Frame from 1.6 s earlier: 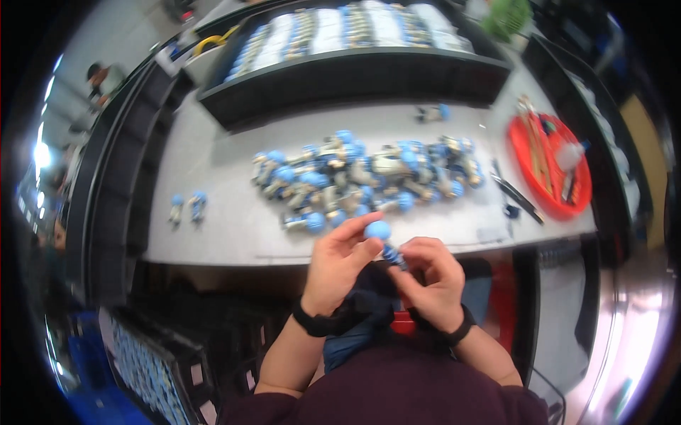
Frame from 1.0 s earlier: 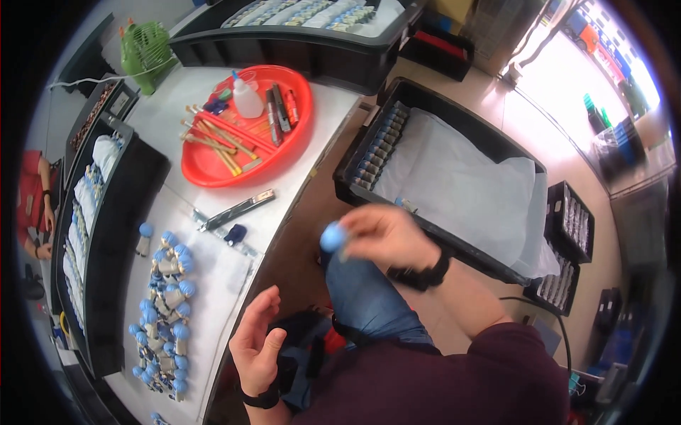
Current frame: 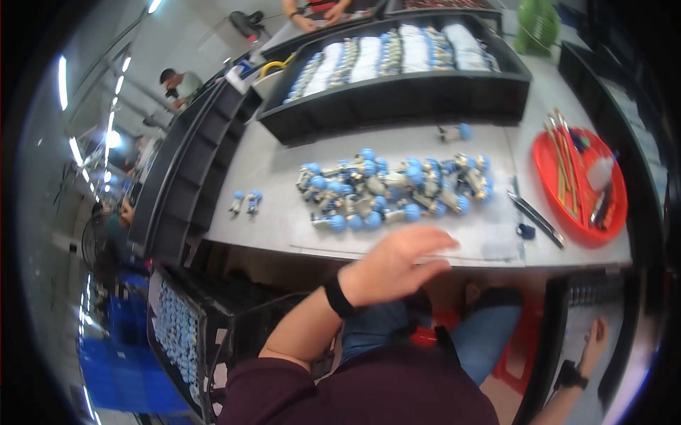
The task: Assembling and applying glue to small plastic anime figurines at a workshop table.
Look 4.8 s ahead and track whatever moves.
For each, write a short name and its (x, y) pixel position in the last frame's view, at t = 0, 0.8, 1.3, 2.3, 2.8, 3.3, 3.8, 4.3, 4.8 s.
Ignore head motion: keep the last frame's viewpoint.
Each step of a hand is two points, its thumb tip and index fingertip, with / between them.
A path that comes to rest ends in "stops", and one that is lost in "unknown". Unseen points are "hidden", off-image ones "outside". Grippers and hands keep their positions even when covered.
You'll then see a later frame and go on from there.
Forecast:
blue-haired figurine: hidden (350, 191) (424, 247) (600, 289) (572, 319) hidden hidden hidden hidden
blue-haired figurine: hidden (285, 184) (285, 184) (283, 176) (438, 182) (490, 254) (469, 282) (271, 205) (261, 204)
left hand: (440, 262)/(452, 241) (336, 183)/(346, 167) (410, 234)/(423, 219) (283, 165)/(274, 168) (399, 170)/(410, 152) (471, 238)/(485, 222) (471, 270)/(489, 258) (289, 207)/(283, 197) (340, 228)/(336, 211)
right hand: (594, 325)/(598, 320) (440, 280)/(439, 268) (435, 266)/(428, 254) (594, 295)/(603, 287) (574, 324)/(578, 323) (578, 302)/(580, 297) (480, 291)/(476, 282) (468, 291)/(468, 281) (457, 285)/(457, 278)

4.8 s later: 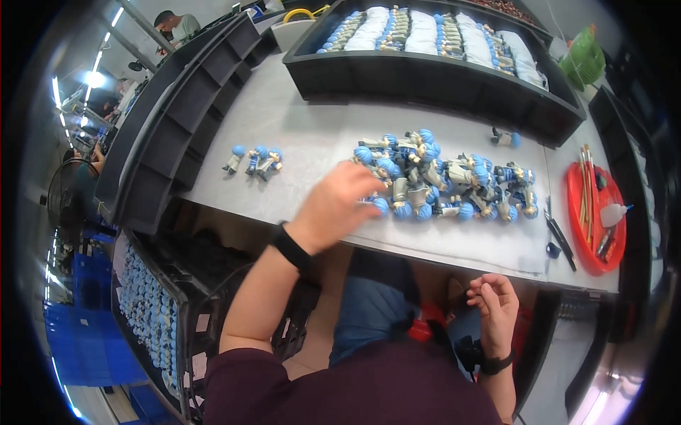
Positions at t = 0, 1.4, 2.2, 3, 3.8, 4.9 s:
blue-haired figurine: (373, 205) (456, 266) (276, 156) stops
blue-haired figurine: hidden hidden hidden (444, 242) (563, 283) (570, 310)
left hand: (370, 205)/(369, 184) (444, 244)/(460, 236) (335, 148)/(338, 137) (439, 218)/(449, 210) (503, 247)/(510, 234) (405, 181)/(392, 165)
right hand: (484, 286)/(484, 279) (471, 272)/(453, 268) (486, 282)/(474, 278) (469, 268)/(453, 261) (567, 291)/(576, 286) (577, 310)/(579, 303)

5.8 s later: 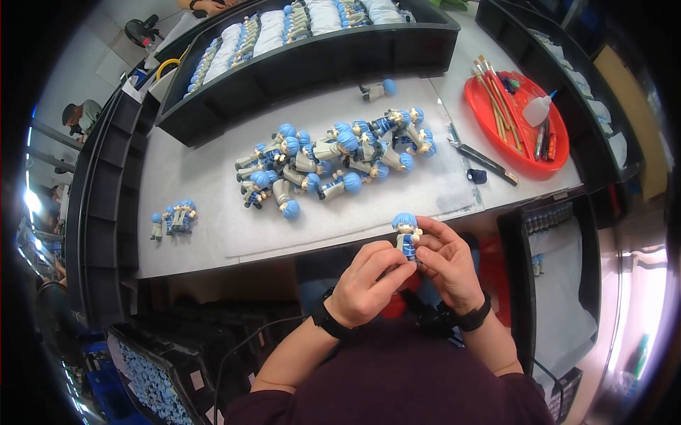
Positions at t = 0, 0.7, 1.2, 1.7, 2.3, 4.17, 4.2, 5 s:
blue-haired figurine: (406, 237) (428, 241) (445, 228) (455, 228) (567, 249) hidden hidden hidden
blue-haired figurine: (285, 200) (285, 200) (285, 200) (285, 200) (265, 178) (439, 236) (439, 236) (436, 243)
left hand: (396, 274)/(411, 262) (412, 277)/(428, 267) (430, 255)/(433, 238) (416, 248)/(416, 236) (267, 187)/(253, 163) (412, 225)/(424, 212) stops
right hand: (420, 249)/(415, 220) (439, 242)/(415, 223) (454, 229)/(435, 206) (469, 231)/(447, 209) (563, 247)/(570, 244) (427, 257)/(439, 232) (427, 257)/(440, 232) (438, 252)/(449, 231)

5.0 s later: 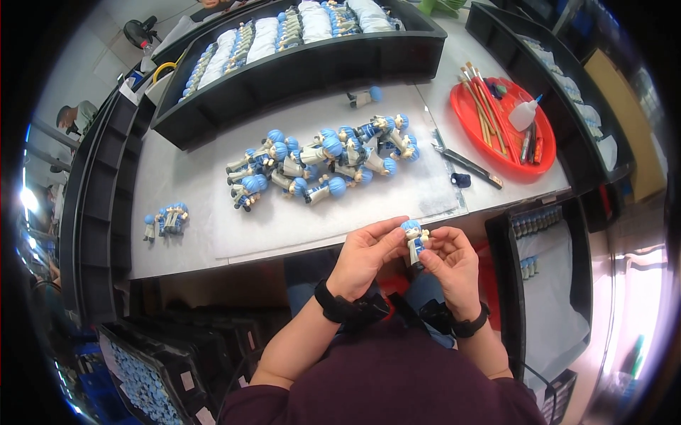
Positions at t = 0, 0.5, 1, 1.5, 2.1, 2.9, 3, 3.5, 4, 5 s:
blue-haired figurine: (415, 243) (414, 246) (409, 248) (406, 254) (410, 260) (412, 261) (413, 257) (427, 214) (421, 192) (417, 200)
white glue bottle with blue nozzle: (524, 115) (524, 115) (524, 115) (524, 115) (524, 115) (524, 115) (524, 115) (524, 115) (519, 109) (488, 228)
left hand: (401, 232)/(410, 218) (402, 233)/(410, 221) (400, 235)/(410, 223) (400, 238)/(413, 226) (406, 245)/(419, 232) (405, 246)/(417, 234) (404, 245)/(418, 231) (399, 215)/(408, 195) (392, 198)/(401, 181) (415, 224)/(415, 200)

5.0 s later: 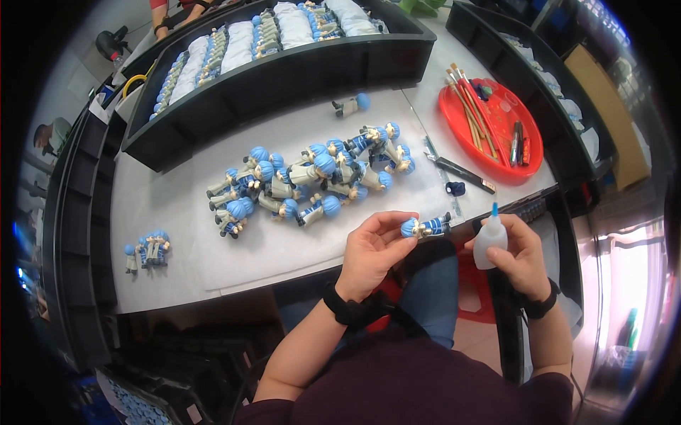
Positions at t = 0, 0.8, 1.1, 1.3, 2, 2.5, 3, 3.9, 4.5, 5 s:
blue-haired figurine: (426, 226) (424, 216) (422, 216) (423, 216) (425, 220) (427, 220) (428, 220) (419, 211) stops
white glue bottle with blue nozzle: (491, 242) (465, 261) (467, 260) (468, 261) (468, 262) (470, 262) (473, 258) (471, 264) (492, 257) (498, 257)
right hand: (489, 249)/(486, 222) (461, 274)/(458, 248) (464, 273)/(462, 248) (464, 273)/(462, 249) (465, 275)/(463, 252) (468, 275)/(467, 253) (471, 272)/(470, 249) (469, 274)/(463, 252) (493, 267)/(484, 237) (499, 266)/(490, 236)

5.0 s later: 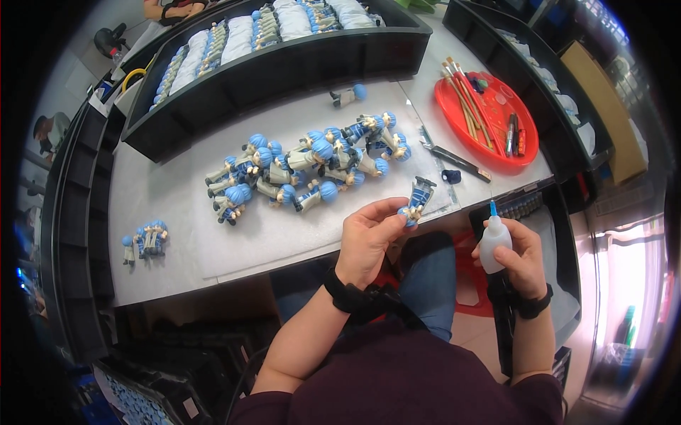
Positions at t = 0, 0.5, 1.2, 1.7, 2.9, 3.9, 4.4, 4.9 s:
blue-haired figurine: (418, 201) (419, 203) (409, 203) (421, 213) (423, 229) (453, 246) (537, 218) (519, 249)
white glue bottle with blue nozzle: (495, 243) (500, 240) (502, 105) (506, 100) stops
left hand: (402, 218)/(406, 202) (403, 220)/(407, 204) (397, 214)/(401, 201) (401, 222)/(407, 209) (402, 217)/(410, 204) (446, 226)/(455, 221) (447, 237)/(453, 226) (448, 263)/(455, 252)
right hand: (496, 252)/(486, 223) (502, 247)/(493, 220) (502, 108)/(508, 103) (498, 117)/(498, 96) (425, 257)/(443, 233) (460, 241)/(439, 236) (537, 223)/(539, 215) (520, 247)/(524, 244)

